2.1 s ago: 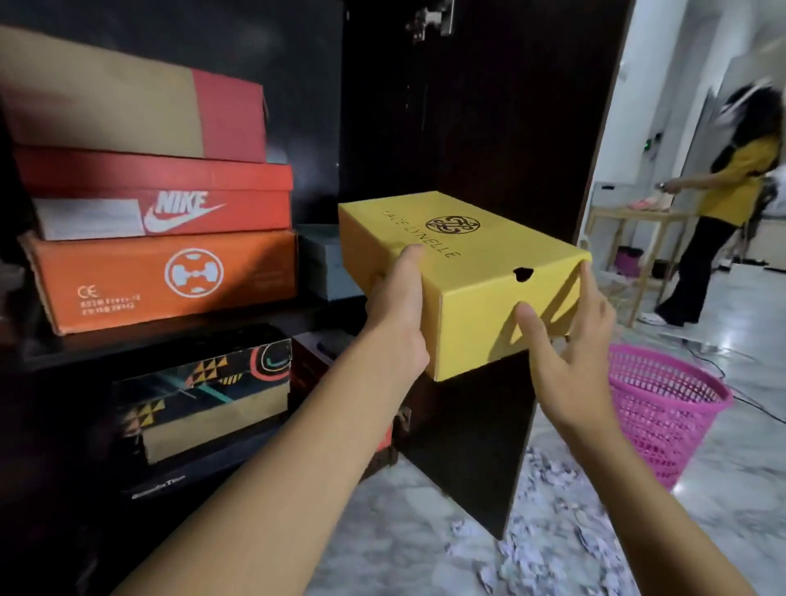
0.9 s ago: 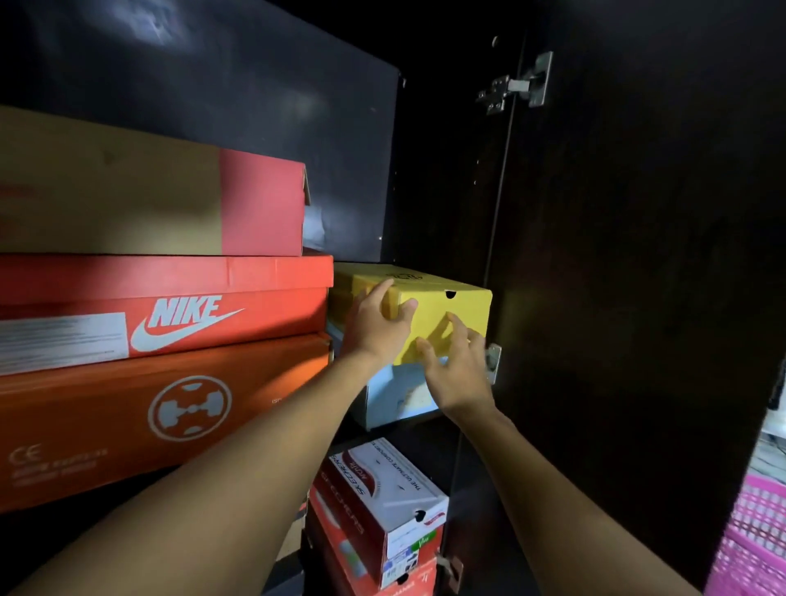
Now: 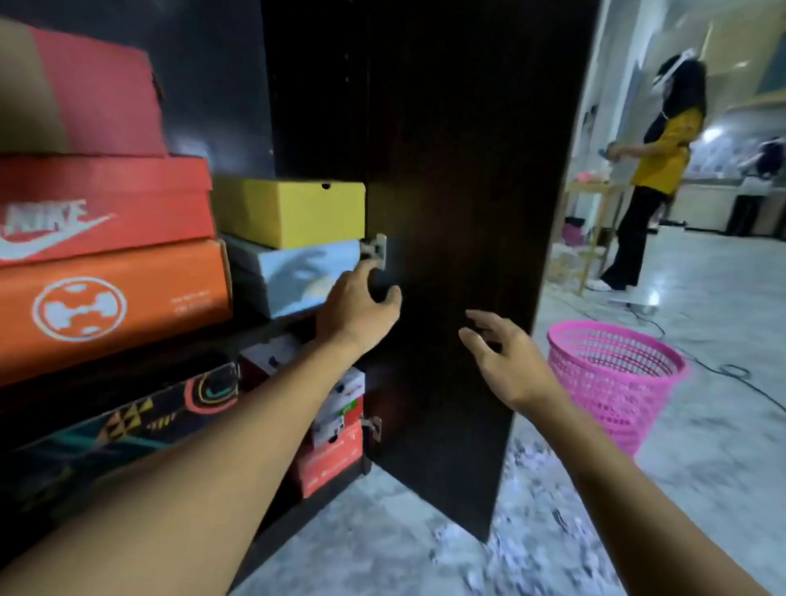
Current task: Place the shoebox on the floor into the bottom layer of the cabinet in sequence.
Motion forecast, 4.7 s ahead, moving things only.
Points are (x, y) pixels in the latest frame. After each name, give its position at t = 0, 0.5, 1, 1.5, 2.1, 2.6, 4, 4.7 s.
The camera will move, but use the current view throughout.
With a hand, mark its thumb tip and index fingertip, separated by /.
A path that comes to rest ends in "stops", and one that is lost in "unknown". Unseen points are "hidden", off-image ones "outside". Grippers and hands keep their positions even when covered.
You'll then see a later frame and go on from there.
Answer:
black Skechers shoebox: hidden outside outside outside outside (478, 489) (326, 125) (294, 141)
left hand: (396, 284)/(376, 261) outside outside outside outside (487, 545)/(441, 498) (352, 98)/(308, 97) (304, 116)/(284, 99)
right hand: (463, 328)/(466, 309) outside outside outside outside (539, 533)/(531, 500) (382, 134)/(402, 121) (317, 171)/(328, 143)

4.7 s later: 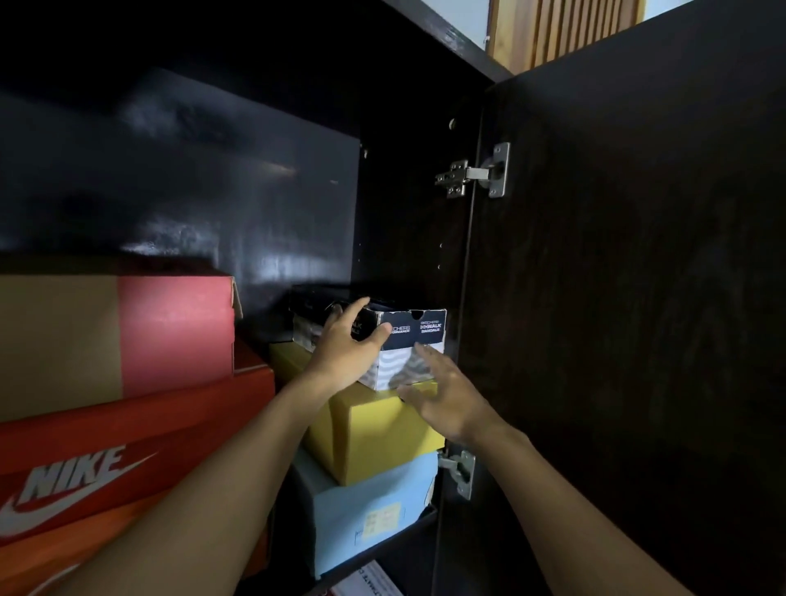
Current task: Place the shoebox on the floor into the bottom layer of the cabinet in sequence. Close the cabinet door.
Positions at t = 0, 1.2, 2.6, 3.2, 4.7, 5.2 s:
black Skechers shoebox: (375, 338) (373, 378) hidden hidden hidden hidden
dark wooden cabinet door: (626, 381) (511, 459) (379, 379) (391, 367) stops
left hand: (391, 322)/(369, 295) (722, 390)/(661, 227) (247, 330)/(240, 284) unknown
right hand: (397, 383)/(413, 341) (603, 471)/(628, 371) (284, 414)/(304, 339) unknown

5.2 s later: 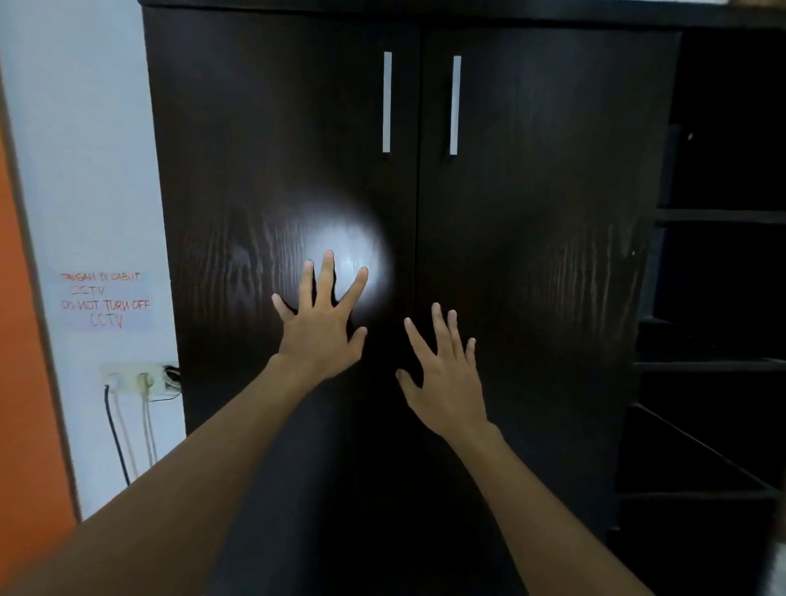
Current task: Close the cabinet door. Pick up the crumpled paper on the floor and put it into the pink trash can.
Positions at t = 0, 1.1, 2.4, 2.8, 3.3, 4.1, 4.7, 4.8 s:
left hand: (367, 327)/(362, 266) outside outside outside outside outside outside outside
right hand: (401, 368)/(410, 315) outside outside outside outside outside outside outside

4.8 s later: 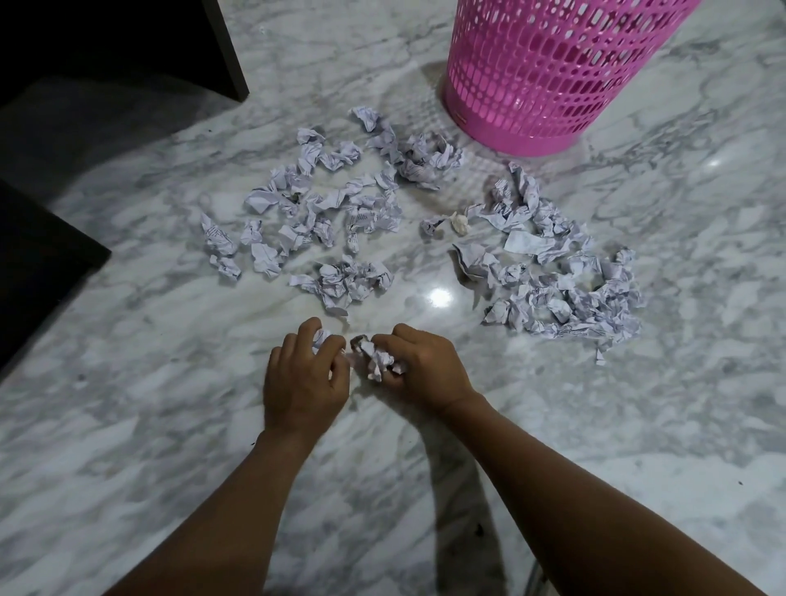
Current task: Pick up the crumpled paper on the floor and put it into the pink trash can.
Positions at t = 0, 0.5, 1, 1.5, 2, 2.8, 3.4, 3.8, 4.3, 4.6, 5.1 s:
handful of crumpled white paper: (322, 344) (439, 322) (551, 283) (566, 313) (540, 306) (522, 285) (526, 226) (614, 18) hidden outside outside
handful of crumpled white paper: (378, 358) (584, 318) (614, 297) (595, 323) (556, 316) (546, 309) (592, 250) (742, 16) hidden outside outside
left hand: (335, 355)/(336, 351) (436, 315)/(433, 326) (532, 289)/(534, 280) (544, 343)/(533, 284) (527, 355)/(522, 280) (498, 304)/(492, 289) (505, 227)/(502, 239) (584, 41)/(572, 69) outside outside outside
right hand: (369, 363)/(373, 344) (557, 312)/(568, 303) (590, 297)/(596, 281) (558, 362)/(575, 279) (523, 338)/(537, 285) (515, 317)/(523, 292) (551, 264)/(557, 258) (637, 72)/(684, 64) outside outside outside

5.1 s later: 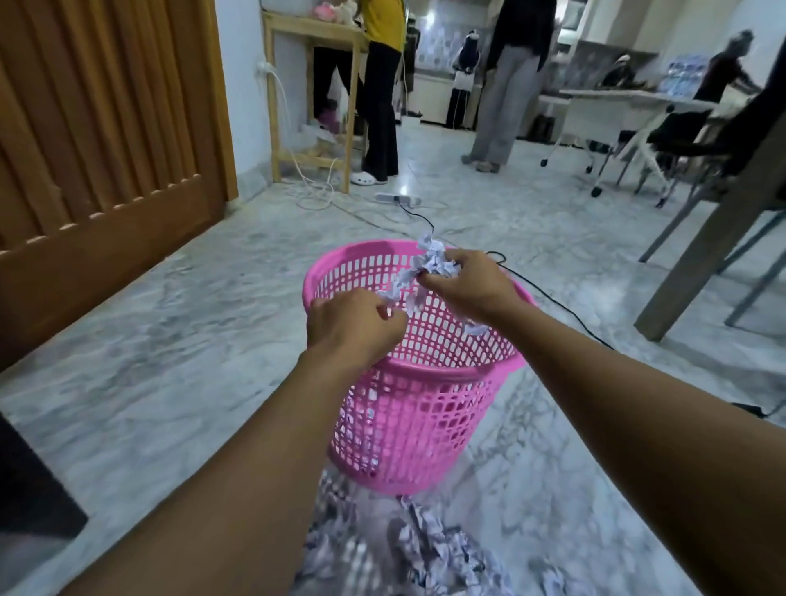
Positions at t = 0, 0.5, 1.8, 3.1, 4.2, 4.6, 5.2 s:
handful of crumpled white paper: (424, 541) (424, 541) (431, 558) (415, 579) (404, 565) (415, 540) outside
handful of crumpled white paper: (461, 569) (461, 569) (469, 578) outside (552, 592) outside (435, 518)
left hand: (398, 303)/(381, 328) (418, 323)/(376, 360) (450, 587)/(452, 522) (436, 590)/(430, 563) (418, 575)/(423, 578) (432, 538)/(430, 539) outside
right hand: (418, 273)/(425, 277) (457, 330)/(459, 333) outside/(484, 579) outside outside outside (445, 527)/(446, 507)

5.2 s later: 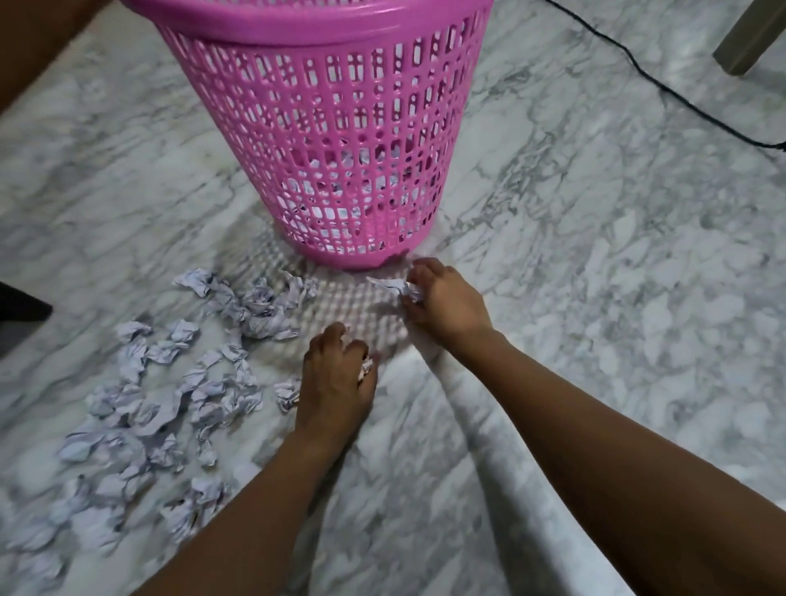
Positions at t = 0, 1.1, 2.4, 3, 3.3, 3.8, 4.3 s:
handful of crumpled white paper: (359, 365) (218, 359) (240, 384) (234, 369) (228, 364) (226, 382) (249, 368)
handful of crumpled white paper: (403, 289) (267, 324) (277, 309) (296, 388) (309, 361) (311, 305) (312, 314)
left hand: (367, 361)/(358, 359) (224, 353)/(223, 353) (255, 395)/(235, 380) (245, 375)/(229, 381) (242, 369)/(220, 377) (224, 384)/(209, 379) (286, 365)/(238, 314)
right hand: (407, 293)/(411, 276) (282, 340)/(273, 317) (273, 321)/(276, 298) (308, 404)/(300, 373) (316, 377)/(301, 346) (322, 332)/(326, 307) (318, 331)/(318, 308)

